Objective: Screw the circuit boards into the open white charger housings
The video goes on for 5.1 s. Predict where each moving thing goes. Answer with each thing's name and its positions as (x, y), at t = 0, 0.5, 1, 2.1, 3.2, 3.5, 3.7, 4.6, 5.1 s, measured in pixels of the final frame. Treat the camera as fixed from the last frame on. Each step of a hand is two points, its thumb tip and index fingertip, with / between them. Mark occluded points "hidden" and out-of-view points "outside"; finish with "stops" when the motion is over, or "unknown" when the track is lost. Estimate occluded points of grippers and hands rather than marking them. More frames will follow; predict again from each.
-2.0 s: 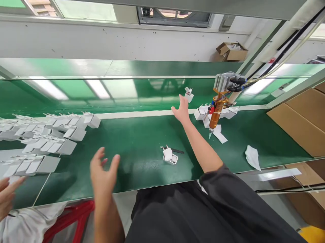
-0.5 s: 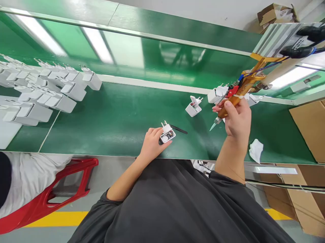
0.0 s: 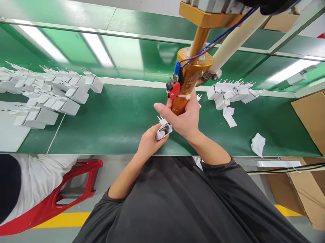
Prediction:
orange pneumatic dispensing tool: (187, 86) (187, 90) (186, 92) (181, 92) (229, 99) (237, 89) stops
black tweezers: (178, 126) (178, 126) (178, 126) (178, 126) (178, 126) (178, 126) (178, 126) (178, 131) (178, 134)
left hand: (166, 136)/(164, 127) (166, 137)/(165, 131) (166, 138)/(164, 130) (175, 137)/(168, 132) (167, 137)/(165, 131) (169, 136)/(167, 133) (171, 138)/(168, 134) (170, 133)/(165, 126) (171, 136)/(168, 127)
right hand: (155, 105)/(170, 99) (159, 107)/(171, 104) (158, 110)/(170, 104) (152, 110)/(163, 101) (215, 102)/(219, 95) (228, 111)/(247, 98) (186, 124)/(185, 116) (183, 136)/(178, 130) (188, 137)/(181, 133)

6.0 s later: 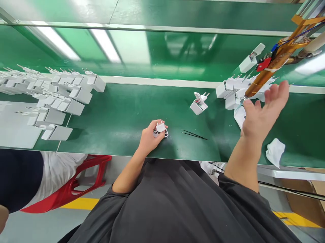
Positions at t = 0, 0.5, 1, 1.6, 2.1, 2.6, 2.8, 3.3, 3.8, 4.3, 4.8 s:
orange pneumatic dispensing tool: (264, 76) (257, 82) (260, 83) (265, 80) (265, 87) (271, 82) (267, 88) (253, 98) (201, 106) (185, 113) (187, 112)
white charger housing: (161, 130) (161, 135) (162, 134) (126, 100) (125, 103) stops
white charger housing: (250, 61) (250, 61) (250, 61) (250, 61) (250, 61) (252, 26) (239, 55) (175, 133) (173, 134) (168, 138) (169, 137)
left hand: (163, 131)/(163, 124) (164, 136)/(167, 126) (165, 136)/(162, 128) (140, 102)/(116, 79) (203, 69)/(199, 46) (208, 61)/(204, 35) (190, 90)/(191, 58) (174, 143)/(179, 126) (175, 139)/(174, 130) (172, 142)/(171, 134) (171, 143)/(170, 137)
right hand: (240, 104)/(278, 82) (234, 100)/(242, 89) (236, 101)/(244, 90) (235, 101)/(242, 92) (239, 102)/(238, 104) (238, 102)/(239, 106) (236, 105)/(237, 107) (231, 110)/(228, 107) (172, 123)/(185, 107) (161, 122)/(177, 110) (166, 122)/(175, 109)

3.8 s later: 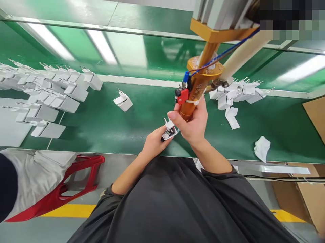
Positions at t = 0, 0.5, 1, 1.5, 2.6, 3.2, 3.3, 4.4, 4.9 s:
orange pneumatic dispensing tool: (194, 96) (185, 99) (187, 100) (188, 100) (179, 105) (207, 107) (216, 105) (235, 100) (236, 99)
white charger housing: (170, 131) (164, 134) (165, 133) (164, 133) (166, 137) (158, 132) (156, 134) (156, 125) (158, 126)
left hand: (171, 137)/(170, 129) (168, 139)/(168, 132) (168, 140)/(167, 134) (168, 139)/(167, 134) (177, 139)/(170, 132) (165, 137)/(163, 128) (162, 138)/(161, 130) (161, 126)/(158, 118) (160, 128)/(158, 119)
right hand: (169, 114)/(181, 103) (159, 114)/(174, 104) (163, 115)/(172, 103) (162, 117)/(173, 105) (155, 120)/(165, 106) (190, 115)/(195, 106) (200, 112)/(207, 104) (217, 107)/(228, 97) (218, 105)/(226, 99)

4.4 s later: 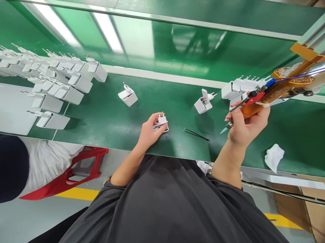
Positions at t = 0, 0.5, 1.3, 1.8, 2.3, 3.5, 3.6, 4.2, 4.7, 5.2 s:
orange pneumatic dispensing tool: (258, 104) (259, 103) (258, 103) (259, 101) (257, 97) (227, 105) (215, 103) (196, 99) (198, 99) (200, 98)
white charger housing: (203, 103) (203, 103) (203, 103) (203, 103) (203, 103) (166, 132) (168, 130) stops
white charger housing: (161, 124) (163, 125) (164, 129) (160, 124) (142, 113) stops
left hand: (166, 125)/(164, 116) (165, 126)/(164, 117) (168, 130)/(164, 124) (161, 125)/(156, 114) (190, 118)/(188, 90) (169, 138)/(168, 126) (170, 137)/(167, 131) (168, 138)/(169, 128) stops
right hand: (233, 109)/(248, 99) (235, 108)/(245, 102) (234, 107)/(243, 105) (234, 108)/(241, 104) (235, 107)/(239, 102) (206, 117)/(212, 108) (192, 119)/(197, 105) (159, 119)/(179, 100) (168, 117)/(182, 105) (171, 115)/(183, 102)

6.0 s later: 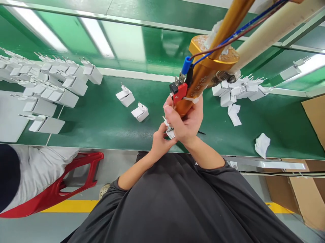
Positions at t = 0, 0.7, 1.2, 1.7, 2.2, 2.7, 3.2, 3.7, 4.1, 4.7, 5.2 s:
orange pneumatic dispensing tool: (192, 92) (197, 89) (237, 92) (248, 92) (248, 94) (246, 93) (244, 94) stops
white charger housing: (170, 131) (169, 126) (166, 130) (170, 122) (166, 122) (167, 120) (167, 122) (173, 127) (175, 128) (175, 129) (179, 131)
left hand: (178, 136)/(173, 128) (176, 132)/(171, 124) (168, 131)/(168, 126) (170, 131)/(168, 123) (169, 127)/(165, 116) (165, 124)/(167, 114) (170, 124)/(168, 119) (177, 129)/(172, 124) (177, 131)/(177, 122) (178, 129)/(176, 126) (180, 135)/(179, 126)
right hand: (164, 108)/(176, 95) (184, 110)/(183, 95) (214, 101)/(225, 94) (226, 100)/(239, 91) (225, 101)/(239, 91) (225, 101)/(237, 92) (225, 100)/(235, 93) (223, 100)/(234, 94) (224, 100)/(234, 92) (222, 100)/(233, 93) (222, 100)/(231, 93)

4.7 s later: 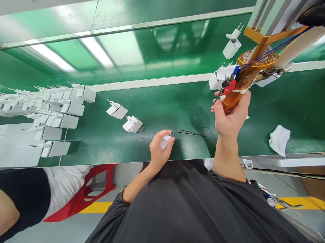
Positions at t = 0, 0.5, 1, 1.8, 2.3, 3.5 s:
orange pneumatic dispensing tool: (238, 92) (237, 92) (238, 92) (236, 96) (231, 106) (236, 105)
white charger housing: (166, 141) (170, 143) (172, 143) (139, 136) (128, 122) (68, 146)
left hand: (172, 138)/(170, 134) (175, 144)/(173, 135) (177, 145)/(174, 134) (145, 135)/(137, 123) (137, 125)/(113, 102) (49, 149)/(58, 133)
right hand: (215, 102)/(228, 90) (215, 102)/(226, 91) (215, 102)/(227, 91) (213, 105)/(225, 95) (213, 113)/(227, 96) (214, 112)/(231, 100)

